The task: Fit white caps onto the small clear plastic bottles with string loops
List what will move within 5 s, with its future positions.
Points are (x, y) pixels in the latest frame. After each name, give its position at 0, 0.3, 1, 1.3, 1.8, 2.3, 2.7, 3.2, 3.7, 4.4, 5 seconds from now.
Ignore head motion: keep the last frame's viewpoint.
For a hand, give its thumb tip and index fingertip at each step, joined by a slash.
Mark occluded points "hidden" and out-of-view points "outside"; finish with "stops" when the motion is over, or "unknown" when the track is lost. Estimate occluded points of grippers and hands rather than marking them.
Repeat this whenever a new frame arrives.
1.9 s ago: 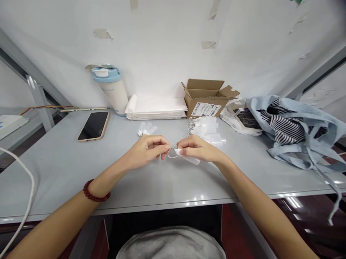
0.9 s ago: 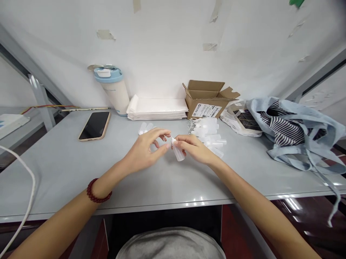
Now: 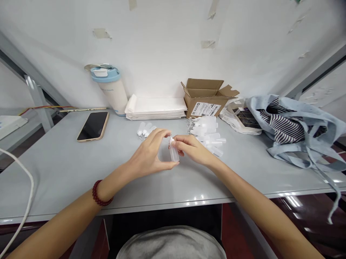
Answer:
small clear bottle with white cap and loop: (174, 150) (174, 151) (179, 152) (167, 136) (156, 134) (159, 137) (161, 135) hidden hidden hidden hidden
small clear bottle with white cap and loop: hidden hidden hidden hidden (196, 153) (194, 152) (186, 153) (185, 154) (183, 152) (182, 154) (182, 155)
left hand: (176, 160)/(174, 135) (175, 161)/(174, 136) (174, 152)/(173, 145) (161, 139)/(160, 141) (151, 138)/(148, 144) (156, 139)/(152, 147) (164, 143)/(167, 135) (167, 143)/(169, 142) (167, 141)/(167, 145) (168, 141)/(168, 146) (169, 141)/(169, 147)

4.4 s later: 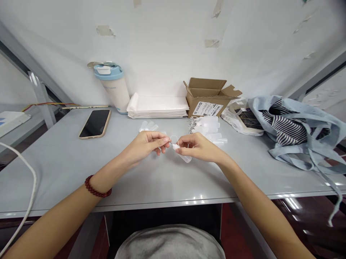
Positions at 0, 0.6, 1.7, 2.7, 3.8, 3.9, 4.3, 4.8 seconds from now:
small clear bottle with white cap and loop: (183, 153) (183, 154) (182, 156) (179, 147) (176, 146) (177, 146) (176, 148) (163, 146)
left hand: (170, 139)/(170, 145) (171, 140)/(171, 146) (173, 145)/(171, 151) (179, 158)/(175, 135) (177, 156)/(175, 133) (178, 157)/(174, 131) (175, 157)/(175, 135) (161, 153)/(168, 136)
right hand: (179, 151)/(182, 155) (178, 150)/(183, 155) (176, 152)/(184, 156) (175, 141)/(181, 150) (173, 140)/(178, 149) (173, 139)/(178, 149) (172, 142)/(178, 151) (187, 135)/(184, 138)

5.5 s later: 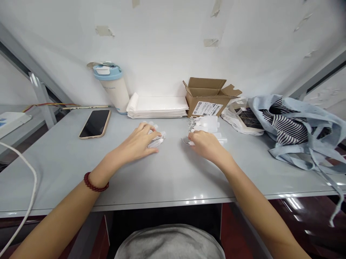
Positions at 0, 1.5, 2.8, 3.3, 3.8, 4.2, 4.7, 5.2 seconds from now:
small clear bottle with white cap and loop: hidden (181, 142) (180, 144) (179, 144) (175, 141) stops
left hand: (159, 149)/(162, 138) (167, 138)/(169, 141) (169, 142)/(172, 146) (168, 141)/(171, 146) (163, 132)/(163, 136) (164, 135)/(163, 140) (165, 136)/(164, 141) (161, 131)/(162, 137)
right hand: (198, 145)/(192, 144) (179, 138)/(173, 129) (179, 142)/(171, 131) (176, 142)/(171, 134) (174, 141)/(171, 146) (173, 142)/(173, 150) (171, 142)/(172, 151) (171, 140)/(170, 147)

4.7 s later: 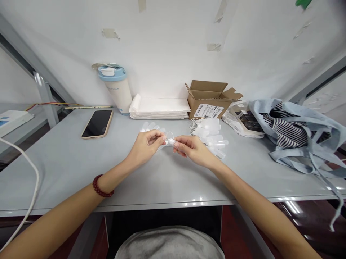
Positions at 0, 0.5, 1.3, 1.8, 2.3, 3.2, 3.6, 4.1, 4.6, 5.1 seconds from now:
small clear bottle with white cap and loop: (176, 144) (176, 142) (177, 144) (164, 129) (162, 135) (164, 137) hidden hidden hidden hidden
small clear bottle with white cap and loop: hidden hidden hidden hidden hidden (195, 132) (187, 138) (183, 142) stops
left hand: (167, 137)/(166, 143) (164, 132)/(164, 138) (168, 138)/(166, 144) (155, 125)/(155, 128) (151, 136)/(155, 137) (157, 133)/(159, 134) (168, 140)/(171, 139) (170, 141)/(172, 143) stops
right hand: (174, 143)/(174, 152) (173, 141)/(172, 148) (173, 144)/(174, 151) (182, 133)/(180, 133) (195, 136)/(193, 133) (190, 131)/(189, 127) (182, 134)/(180, 133) (179, 136)/(178, 136) stops

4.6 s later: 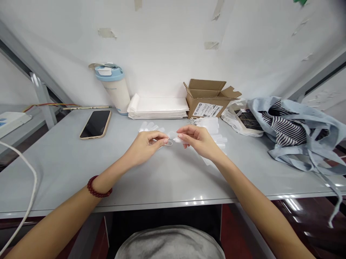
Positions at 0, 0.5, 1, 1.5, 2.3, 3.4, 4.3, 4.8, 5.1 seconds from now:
small clear bottle with white cap and loop: (183, 141) (183, 141) (181, 143) (181, 143) (176, 147) (175, 147) (176, 145) stops
left hand: (169, 140)/(170, 143) (169, 140)/(171, 143) (169, 142)/(171, 147) (168, 141)/(171, 145) (180, 158)/(173, 131) (179, 158)/(174, 129) (169, 137)/(168, 144) (165, 131)/(169, 137) (169, 135)/(169, 141)
right hand: (179, 135)/(177, 135) (178, 135)/(177, 135) (176, 136)/(176, 137) (175, 136)/(175, 138) (172, 138)/(172, 143) (173, 137)/(172, 142) (172, 141)/(173, 150) (174, 137)/(172, 143) (173, 138)/(173, 146)

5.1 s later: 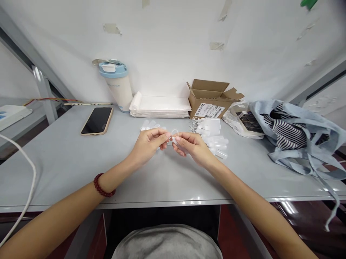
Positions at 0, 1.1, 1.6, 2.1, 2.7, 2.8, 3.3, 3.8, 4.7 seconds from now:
small clear bottle with white cap and loop: (178, 143) (181, 144) (166, 135) (163, 132) (166, 136) (166, 136) hidden hidden hidden
small clear bottle with white cap and loop: hidden hidden (206, 157) (206, 157) (198, 152) (195, 150) (188, 140) (185, 143) (184, 143)
left hand: (172, 134)/(171, 140) (172, 142)/(171, 147) (156, 133)/(155, 137) (150, 134)/(149, 133) (155, 133)/(154, 131) (156, 132)/(155, 130) (170, 137)/(170, 130) (167, 130)/(165, 139) (169, 135)/(169, 143)
right hand: (176, 137)/(174, 146) (177, 134)/(175, 141) (193, 126)/(193, 127) (199, 137)/(201, 143) (199, 153)/(205, 155) (195, 149)/(203, 152) (184, 138)/(185, 143) (179, 146)/(178, 146) (178, 145)/(177, 145)

